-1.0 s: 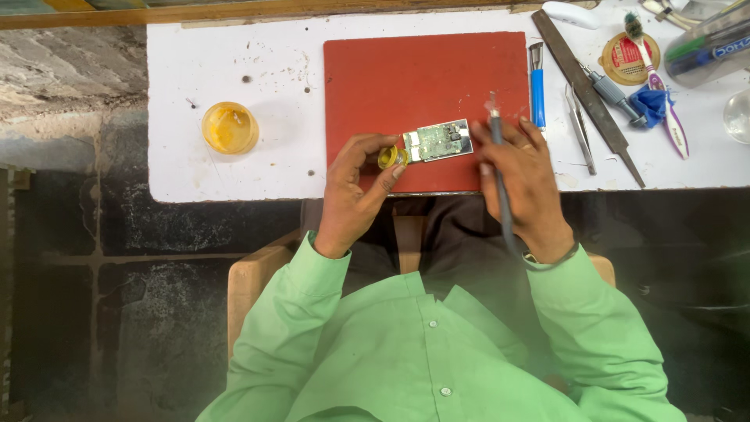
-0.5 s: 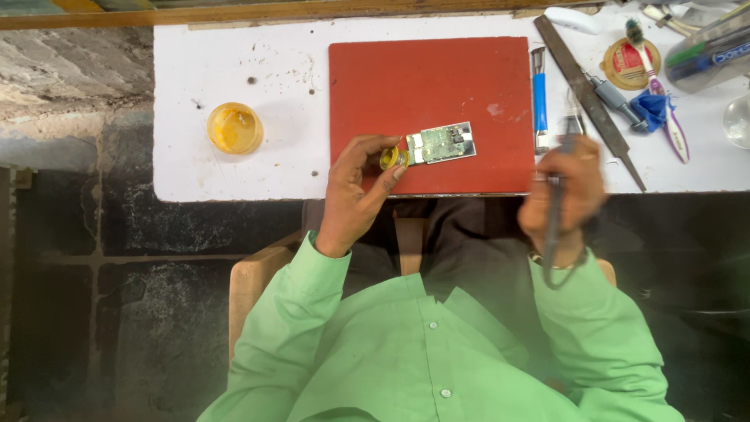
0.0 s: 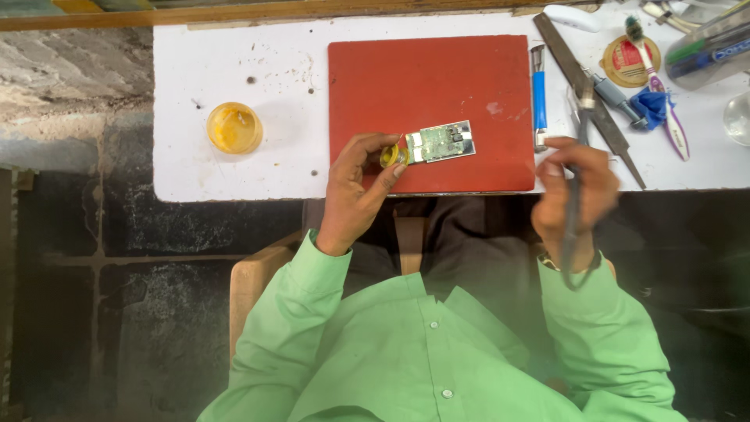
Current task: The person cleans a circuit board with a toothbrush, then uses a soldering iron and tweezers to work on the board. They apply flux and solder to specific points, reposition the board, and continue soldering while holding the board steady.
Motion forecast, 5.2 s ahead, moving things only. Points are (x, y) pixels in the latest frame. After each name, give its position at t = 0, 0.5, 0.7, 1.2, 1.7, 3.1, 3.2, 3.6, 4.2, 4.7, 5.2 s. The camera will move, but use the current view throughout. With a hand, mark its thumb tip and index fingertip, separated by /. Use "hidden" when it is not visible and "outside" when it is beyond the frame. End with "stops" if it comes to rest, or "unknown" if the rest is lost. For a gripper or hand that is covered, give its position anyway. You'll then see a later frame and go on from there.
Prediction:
grey soldering iron: (577, 173) (524, 167) (571, 182) (506, 127) (491, 124) (527, 201) (526, 201) (521, 201) (519, 202) (519, 202) (548, 198)
small yellow solder spool: (394, 156) (394, 157) (393, 157) (393, 157) (391, 156) (429, 193) (433, 195) (434, 193) (432, 192) (430, 191) (296, 108)
left hand: (402, 166)/(396, 140) (401, 166)/(396, 140) (400, 167)/(395, 141) (399, 165)/(394, 139) (398, 165)/(393, 139) (426, 208)/(440, 180) (428, 214)/(447, 184) (427, 212)/(448, 181) (425, 211)/(446, 180) (425, 206)/(440, 177) (299, 115)/(297, 94)
right hand: (552, 163)/(550, 155) (518, 159)/(517, 149) (545, 155)/(546, 144) (482, 141)/(489, 127) (480, 143)/(481, 120) (544, 194)/(515, 184) (544, 191)/(514, 183) (540, 192)/(508, 185) (535, 195)/(506, 185) (535, 195)/(506, 186) (571, 194)/(543, 185)

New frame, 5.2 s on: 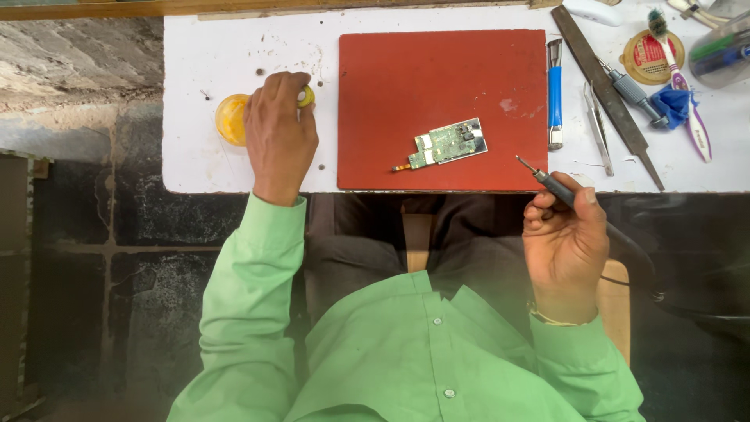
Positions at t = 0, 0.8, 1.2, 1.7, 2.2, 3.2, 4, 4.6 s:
grey soldering iron: (566, 197) (549, 211) (511, 188) (472, 150) (474, 146) (464, 149) (458, 151) (457, 152)
green circuit board: (448, 143) (447, 145) (445, 140) (432, 141) (438, 137) (440, 133) (435, 134) (434, 135)
left hand: (307, 104)/(305, 82) (427, 172)/(426, 137) (421, 164)/(418, 124) (417, 161)/(411, 125) (416, 148)/(417, 114) (424, 133)/(430, 115) (418, 139)/(430, 115) (413, 139)/(430, 115)
right hand: (592, 193)/(561, 183) (553, 213)/(545, 189) (491, 183)/(490, 167) (443, 161)/(446, 126) (444, 154)/(449, 125) (436, 148)/(445, 132) (444, 151)/(441, 135) (445, 152)/(442, 137)

